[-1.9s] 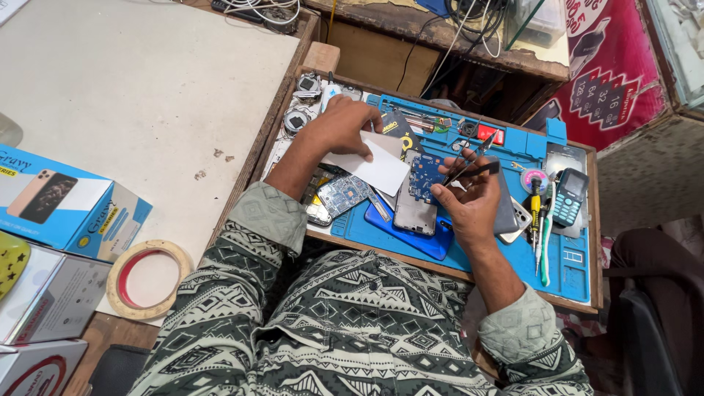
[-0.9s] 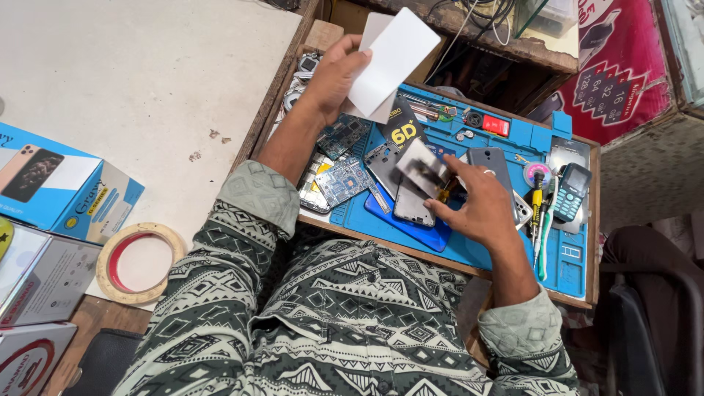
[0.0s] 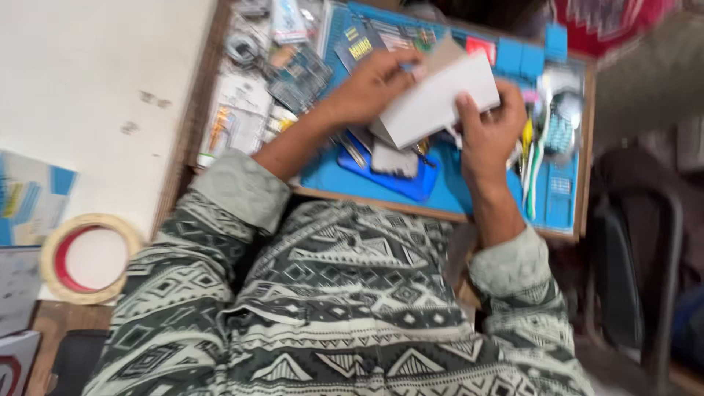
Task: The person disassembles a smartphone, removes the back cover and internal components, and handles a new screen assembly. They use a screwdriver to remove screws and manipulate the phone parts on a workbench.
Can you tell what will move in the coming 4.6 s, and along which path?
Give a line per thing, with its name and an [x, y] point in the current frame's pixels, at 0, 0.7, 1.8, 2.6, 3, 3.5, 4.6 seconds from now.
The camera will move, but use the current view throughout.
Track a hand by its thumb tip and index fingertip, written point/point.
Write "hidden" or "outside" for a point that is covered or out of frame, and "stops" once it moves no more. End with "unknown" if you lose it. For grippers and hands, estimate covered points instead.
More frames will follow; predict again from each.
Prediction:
white and grey backlight film sheets: [436, 98] [420, 101] [415, 106] [366, 109] [292, 202] [319, 149] [327, 129]
left hand: [422, 80]/[428, 66] [420, 86]/[431, 74] [418, 89]/[432, 74] outside outside outside outside
right hand: [462, 97]/[480, 89] [433, 97]/[476, 68] [457, 89]/[463, 78] [400, 142]/[404, 130] [338, 228]/[337, 223] [366, 171]/[368, 174] [370, 166]/[349, 146]

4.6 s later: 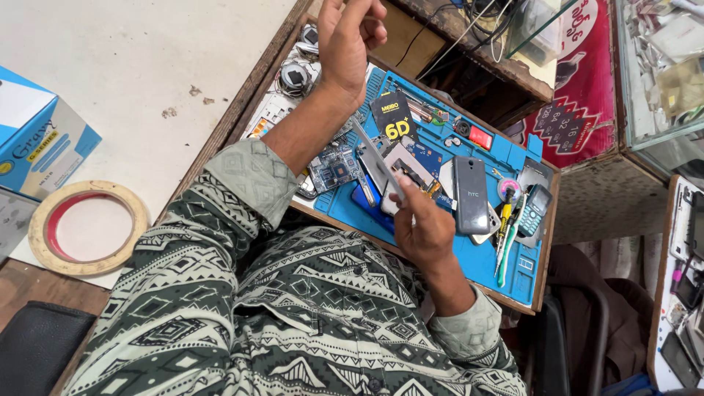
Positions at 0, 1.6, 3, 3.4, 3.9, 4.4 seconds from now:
white and grey backlight film sheets: [377, 160] [386, 157] [380, 149] [351, 191] [342, 174] [470, 130]
left hand: outside/[364, 2] [346, 12]/outside outside outside outside [414, 30]/[426, 34]
right hand: [401, 202]/[399, 180] [387, 222]/[399, 196] [407, 194]/[412, 158] [382, 225]/[376, 193] [381, 220]/[377, 182] [478, 164]/[479, 141]

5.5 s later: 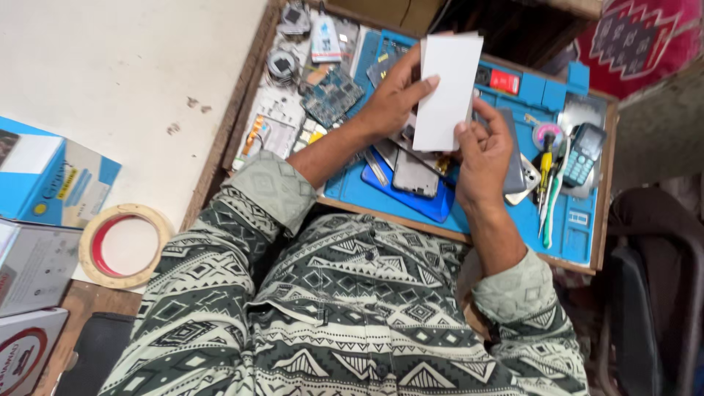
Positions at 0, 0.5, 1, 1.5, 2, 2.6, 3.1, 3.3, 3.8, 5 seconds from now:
white and grey backlight film sheets: [447, 92] [430, 106] [432, 110] [433, 119] [432, 123] [434, 124] [424, 111] [423, 118] [418, 120] [433, 107]
left hand: [436, 82]/[446, 40] [433, 71]/[447, 42] [435, 72]/[448, 60] [440, 85]/[455, 74] [442, 96]/[459, 80] [445, 99]/[456, 80] [426, 85]/[429, 68] [425, 91]/[430, 79] [416, 100]/[421, 82] [441, 88]/[445, 83]
right hand: [459, 124]/[470, 101] [441, 137]/[464, 98] [439, 141]/[464, 98] [444, 138]/[477, 95] [441, 138]/[478, 91] [438, 142]/[479, 94] [439, 132]/[476, 86] [430, 138]/[474, 82] [425, 142]/[466, 89] [436, 141]/[463, 96]

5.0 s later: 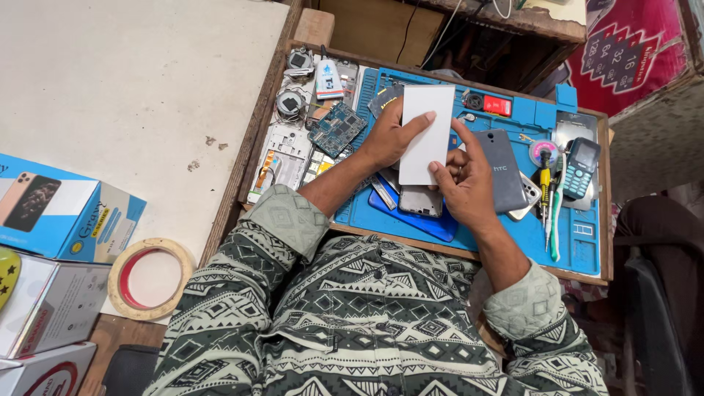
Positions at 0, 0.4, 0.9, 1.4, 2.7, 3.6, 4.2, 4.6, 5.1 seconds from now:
white and grey backlight film sheets: [426, 134] [431, 131] [432, 131] [432, 129] [427, 132] [429, 134] [434, 132] [434, 120] [420, 121]
left hand: [431, 116]/[435, 111] [438, 131]/[443, 127] [440, 129]/[443, 127] [440, 130]/[442, 126] [407, 87]/[412, 109] [416, 92]/[417, 88] [419, 106]/[419, 101] [417, 96]/[421, 66] [432, 120]/[439, 110]
right hand: [432, 165]/[453, 122] [436, 162]/[460, 117] [436, 162]/[467, 117] [438, 161]/[466, 117] [435, 160]/[455, 123] [437, 160]/[454, 124] [448, 152]/[462, 122] [440, 151]/[456, 119] [435, 150]/[440, 128]

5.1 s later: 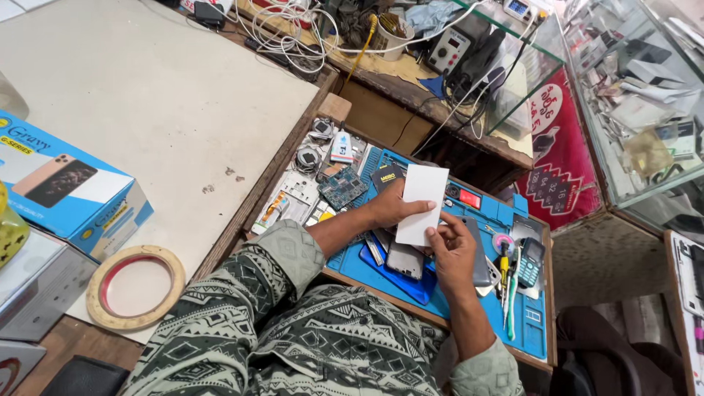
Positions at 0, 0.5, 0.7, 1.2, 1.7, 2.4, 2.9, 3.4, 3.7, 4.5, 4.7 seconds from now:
white and grey backlight film sheets: [421, 205] [419, 208] [418, 203] [412, 194] [412, 192] [404, 183] [406, 182] [403, 179] [396, 173] [393, 173] [400, 182]
phone screen assembly with flex cable: [408, 232] [408, 232] [408, 232] [408, 232] [408, 232] [417, 235] [414, 234] [429, 231] [428, 227] [459, 218] [468, 210]
left hand: [432, 206]/[437, 199] [429, 207]/[441, 201] [427, 202]/[439, 201] [419, 188]/[435, 187] [421, 186]/[435, 187] [411, 176]/[427, 173] [413, 176]/[429, 174] [410, 171]/[425, 167] [401, 164]/[418, 158] [399, 164]/[415, 158] [407, 175]/[422, 172]
right hand: [430, 230]/[436, 213] [426, 231]/[431, 214] [428, 231]/[432, 214] [420, 240]/[433, 211] [422, 235]/[433, 210] [402, 254]/[423, 220] [403, 253]/[422, 225] [421, 236]/[426, 221] [425, 232]/[427, 223] [462, 228]/[470, 214] [469, 227]/[478, 216]

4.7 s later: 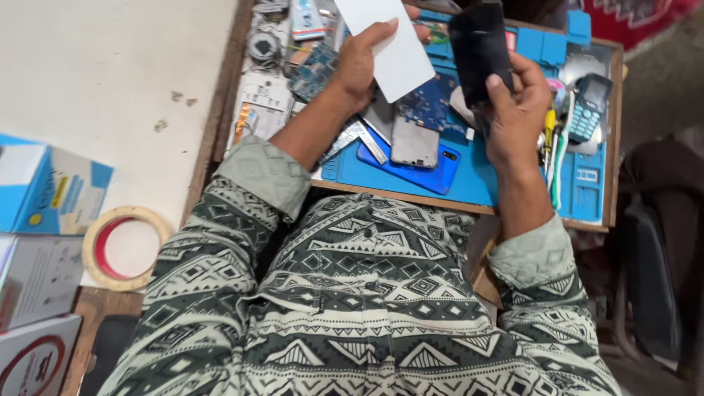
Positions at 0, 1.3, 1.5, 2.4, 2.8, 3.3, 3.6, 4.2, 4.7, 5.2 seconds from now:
white and grey backlight film sheets: [385, 38] [412, 70] [409, 72] [410, 67] [415, 74] [404, 58] [401, 55] [403, 56] [405, 63] [406, 64]
phone screen assembly with flex cable: [481, 55] [472, 78] [469, 72] [466, 47] [467, 48] [452, 54] [451, 46] [450, 48] [446, 50] [440, 48]
left hand: [391, 25]/[414, 14] [430, 74]/[435, 60] [428, 73]/[435, 59] [431, 68]/[437, 54] [435, 93]/[443, 58] [427, 72]/[428, 43] [426, 67]/[425, 43] [429, 75]/[426, 41] [429, 78]/[427, 38] [429, 72]/[434, 47]
right hand: [489, 80]/[502, 60] [482, 78]/[483, 85] [490, 81]/[491, 72] [471, 83]/[491, 52] [478, 78]/[495, 46] [472, 76]/[483, 55] [461, 81]/[474, 56] [428, 106]/[471, 48] [426, 106]/[465, 52] [429, 103]/[454, 55]

